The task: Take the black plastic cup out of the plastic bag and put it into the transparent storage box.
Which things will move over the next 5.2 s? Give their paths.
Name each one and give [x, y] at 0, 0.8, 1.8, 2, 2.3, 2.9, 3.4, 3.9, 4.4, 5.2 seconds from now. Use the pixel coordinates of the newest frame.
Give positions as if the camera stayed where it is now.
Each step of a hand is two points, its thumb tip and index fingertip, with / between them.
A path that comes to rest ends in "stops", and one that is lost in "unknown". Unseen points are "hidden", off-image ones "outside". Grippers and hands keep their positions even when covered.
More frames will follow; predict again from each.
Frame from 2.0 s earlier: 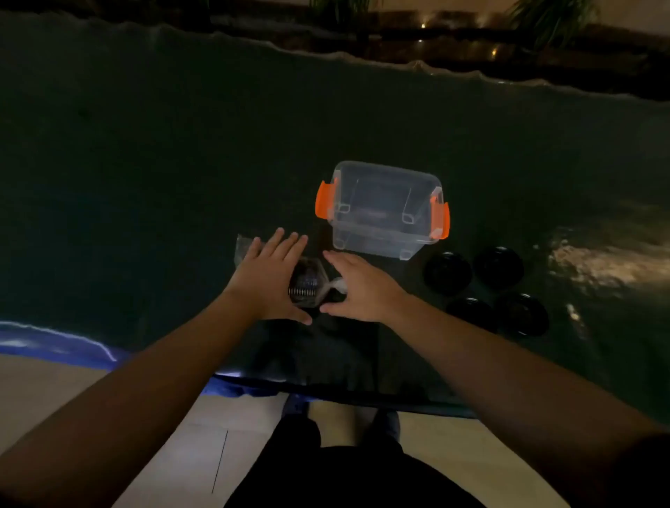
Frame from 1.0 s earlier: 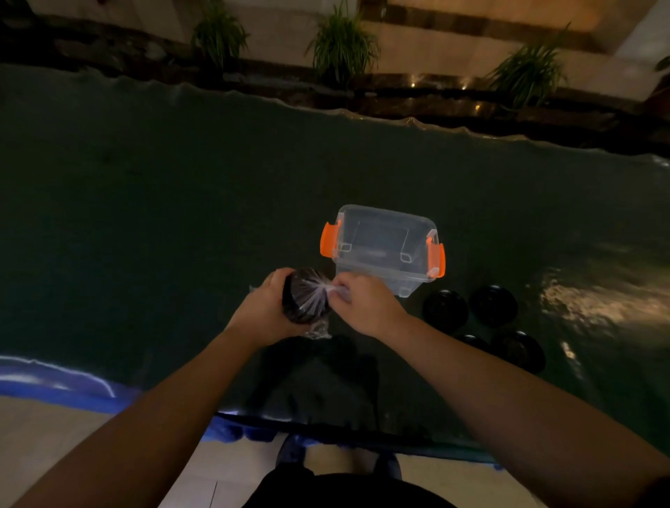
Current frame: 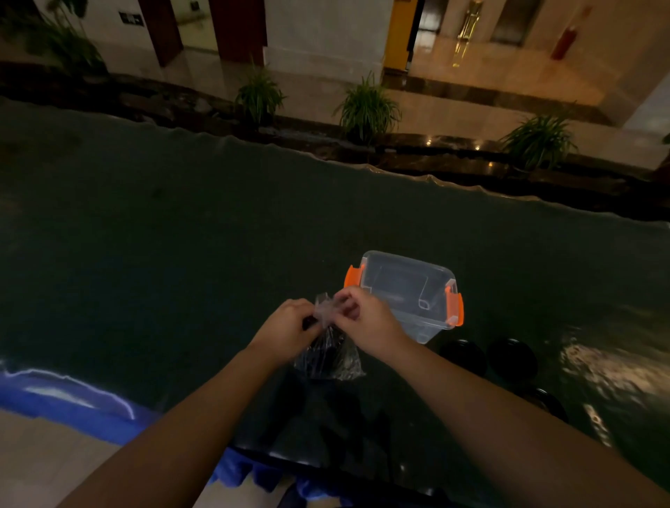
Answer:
clear plastic bag: [330, 344] [324, 346] [337, 346] [345, 353] [349, 363] [318, 359] [324, 353] [353, 371] [402, 397] [396, 404]
stack of black plastic cups: [326, 335] [321, 345] [336, 339] [343, 345] [347, 361] [305, 339] [330, 352] [372, 366] [415, 400] [388, 400]
stack of black plastic cups: [326, 357] [323, 361] [339, 365] [345, 370] [348, 381] [311, 370] [324, 364] [334, 359] [377, 368] [353, 360]
left hand: [322, 325]/[324, 321] [306, 317]/[305, 317] [310, 331]/[308, 327] [320, 345]/[309, 346] [316, 336]/[299, 337] [299, 347]/[289, 301] [311, 331]/[300, 299] [344, 346]/[331, 330] [395, 391]/[370, 347] [367, 375]/[342, 342]
right hand: [326, 316]/[331, 302] [340, 323]/[335, 321] [357, 314]/[354, 310] [364, 333]/[363, 331] [370, 355]/[369, 353] [307, 350]/[303, 330] [332, 406]/[322, 295] [373, 427]/[367, 325] [412, 459]/[420, 365] [406, 419]/[382, 376]

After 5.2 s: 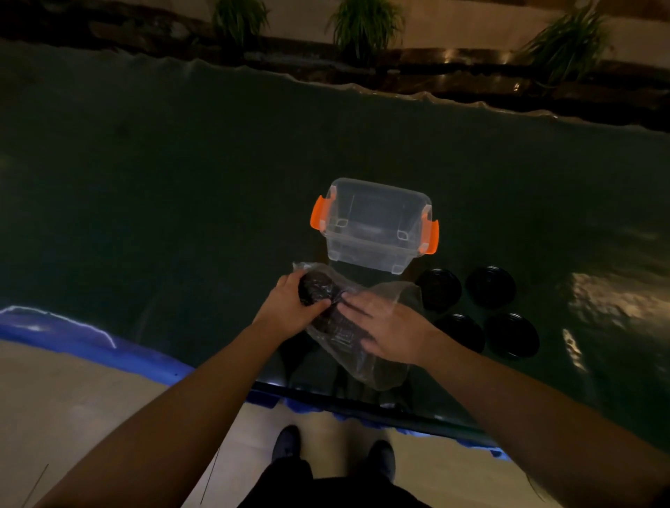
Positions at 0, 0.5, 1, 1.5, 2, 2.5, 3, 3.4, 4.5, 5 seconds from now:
clear plastic bag: [358, 330] [356, 330] [357, 327] [358, 326] [353, 322] [360, 330] [333, 329] [332, 325] [338, 331] [332, 330]
stack of black plastic cups: [351, 327] [347, 327] [349, 328] [353, 327] [403, 340] [394, 227] [359, 224] stops
stack of black plastic cups: [316, 290] [314, 290] [314, 289] [317, 291] [315, 295] [317, 291] [299, 282] [293, 286] [295, 289] [298, 300]
left hand: [328, 304]/[307, 274] [323, 306]/[305, 277] [322, 307]/[305, 276] [325, 311]/[304, 278] [320, 309]/[301, 283] [318, 313]/[304, 273] [296, 298]/[284, 263] [290, 299]/[276, 266] [303, 301]/[280, 271] [292, 290]/[279, 277]
right hand: [368, 343]/[346, 305] [364, 331]/[333, 303] [358, 343]/[328, 305] [365, 332]/[335, 298] [418, 352]/[384, 312] [410, 237]/[378, 204] [377, 228]/[338, 214] [373, 235]/[338, 214] [381, 231]/[365, 207] [377, 348]/[357, 329]

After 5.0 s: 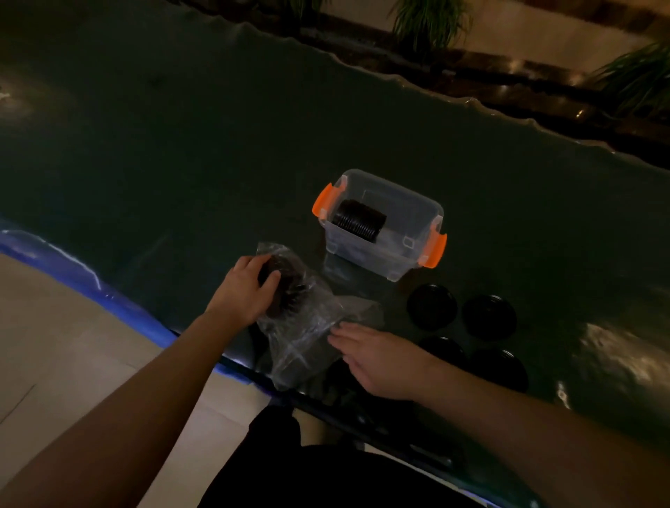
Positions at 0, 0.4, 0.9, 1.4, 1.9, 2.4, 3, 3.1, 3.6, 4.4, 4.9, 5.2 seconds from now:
clear plastic bag: [309, 323] [299, 319] [303, 306] [313, 317] [332, 320] [319, 311] [294, 276] stops
stack of black plastic cups: [281, 285] [279, 286] [272, 285] [289, 298] [328, 332] [349, 349] [398, 234] [403, 221] [394, 232] [381, 231] [384, 234] [394, 235]
left hand: [276, 273]/[268, 258] [264, 276]/[262, 261] [259, 274]/[268, 270] [259, 276]/[245, 242] [287, 264]/[279, 270] [264, 276]/[269, 262] [250, 228]/[222, 206] [267, 220]/[243, 192] [337, 231]/[335, 199] [342, 240]/[343, 224] [343, 240]/[346, 212] [344, 240]/[346, 210]
right hand: [347, 352]/[331, 328] [306, 314]/[301, 270] [287, 296]/[275, 261] [296, 303]/[278, 269] [321, 323]/[300, 295] [368, 343]/[335, 317] [418, 247]/[392, 209] [424, 233]/[395, 198] [395, 239]/[382, 215] [397, 233]/[379, 203] [405, 253]/[385, 206] [417, 258]/[395, 202]

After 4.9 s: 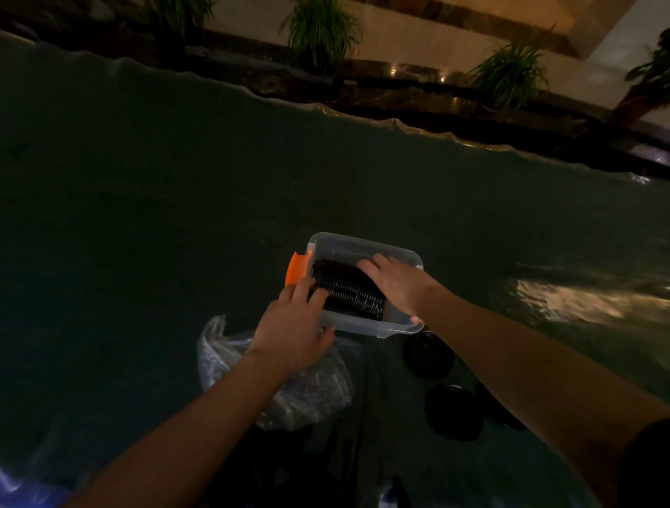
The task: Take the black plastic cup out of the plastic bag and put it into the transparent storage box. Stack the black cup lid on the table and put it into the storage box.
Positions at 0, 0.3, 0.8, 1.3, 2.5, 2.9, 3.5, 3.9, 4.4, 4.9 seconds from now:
black round cup lid: [428, 355] [428, 355] [428, 355] [440, 357] [460, 389] [448, 403] [443, 399] [443, 397] [427, 406] [431, 408]
black round cup lid: [480, 348] [480, 348] [480, 348] [480, 348] [515, 364] [520, 393] [503, 400] [495, 396] [456, 403] [453, 408]
black round cup lid: [453, 412] [453, 412] [453, 412] [453, 412] [453, 412] [456, 413] [451, 409] [451, 408] [434, 416] [437, 416]
black round cup lid: [499, 410] [499, 410] [499, 410] [499, 410] [499, 410] [499, 410] [504, 408] [495, 403] [455, 410] [451, 413]
left hand: [336, 327]/[328, 291] [339, 328]/[329, 290] [415, 330]/[410, 276] [470, 380]/[466, 331] [501, 443]/[469, 377] [485, 455]/[451, 383] [474, 446]/[440, 370] [479, 452]/[439, 366] [468, 464]/[420, 374] [453, 458]/[429, 372]
right hand: [392, 310]/[360, 265] [411, 318]/[372, 261] [470, 301]/[482, 252] [518, 368]/[525, 313] [514, 394]/[522, 339] [522, 424]/[529, 366] [501, 434]/[509, 366] [495, 429]/[496, 364] [459, 439]/[453, 367] [457, 444]/[459, 372]

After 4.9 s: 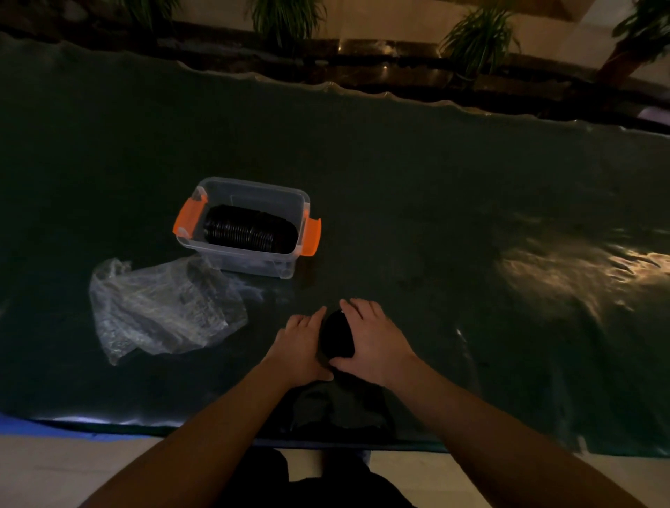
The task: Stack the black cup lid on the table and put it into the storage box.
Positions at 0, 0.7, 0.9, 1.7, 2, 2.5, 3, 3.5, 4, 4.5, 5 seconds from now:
black round cup lid: [330, 340] [363, 334] [362, 318] [281, 217] [276, 211] [285, 218] [281, 233] [271, 238] [273, 236] [283, 237] [283, 237]
black round cup lid: [339, 334] [372, 332] [370, 315] [287, 212] [282, 209] [291, 214] [286, 230] [278, 240] [279, 239] [291, 238] [291, 238]
black round cup lid: [329, 345] [359, 336] [359, 320] [272, 217] [269, 210] [278, 218] [275, 232] [266, 237] [268, 236] [279, 236] [279, 236]
black round cup lid: [336, 338] [367, 333] [366, 317] [284, 214] [280, 210] [288, 216] [283, 231] [274, 239] [276, 238] [287, 237] [287, 237]
left hand: [333, 377]/[321, 304] [360, 354]/[359, 309] [341, 331]/[344, 291] [286, 248]/[291, 229] [279, 249]/[286, 229] [278, 242]/[288, 218] [274, 243]/[279, 221] [267, 254]/[276, 217] [274, 251]/[280, 215] [235, 207]/[239, 170] [113, 261]/[96, 206]
right hand: [331, 361]/[343, 300] [358, 350]/[371, 323] [354, 334]/[365, 306] [266, 237]/[279, 206] [261, 218]/[279, 205] [273, 220]/[295, 209] [268, 230]/[308, 208] [271, 215]/[268, 221] [268, 212]/[263, 222] [253, 183]/[281, 196] [111, 259]/[129, 200]

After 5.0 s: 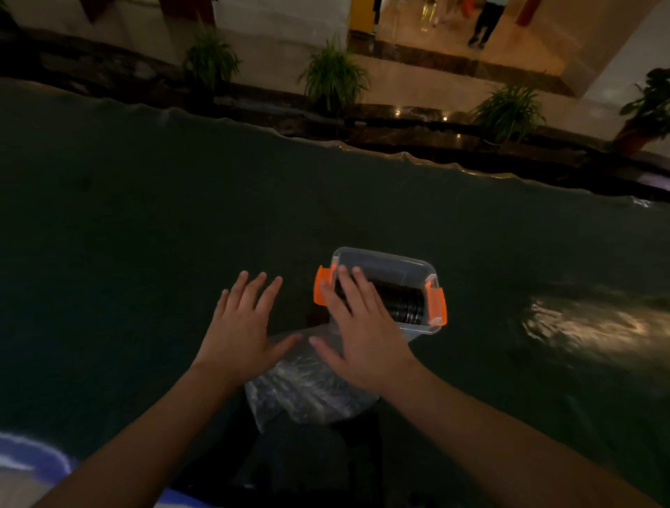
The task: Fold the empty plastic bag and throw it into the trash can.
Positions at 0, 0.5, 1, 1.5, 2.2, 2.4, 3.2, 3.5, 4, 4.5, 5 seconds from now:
clear plastic bag: [309, 379] [302, 374] [298, 378] [328, 379] [417, 430] [412, 426] [407, 428] [409, 437] [454, 350] [438, 247] [518, 164]
left hand: [300, 333]/[277, 278] [298, 384]/[283, 338] [261, 340]/[233, 331] [282, 350]/[272, 350] [394, 414]/[373, 379] [431, 462]/[405, 384] [400, 394]/[387, 365] [410, 389]/[404, 389] [467, 303]/[463, 306] [416, 177]/[418, 141] [429, 81]/[391, 98]
right hand: [314, 335]/[325, 278] [290, 371]/[296, 334] [332, 353]/[341, 345] [391, 361]/[393, 365] [471, 405]/[483, 381] [404, 418]/[404, 378] [498, 432]/[515, 406] [520, 450]/[542, 425] [502, 379]/[493, 383] [521, 243]/[514, 220] outside

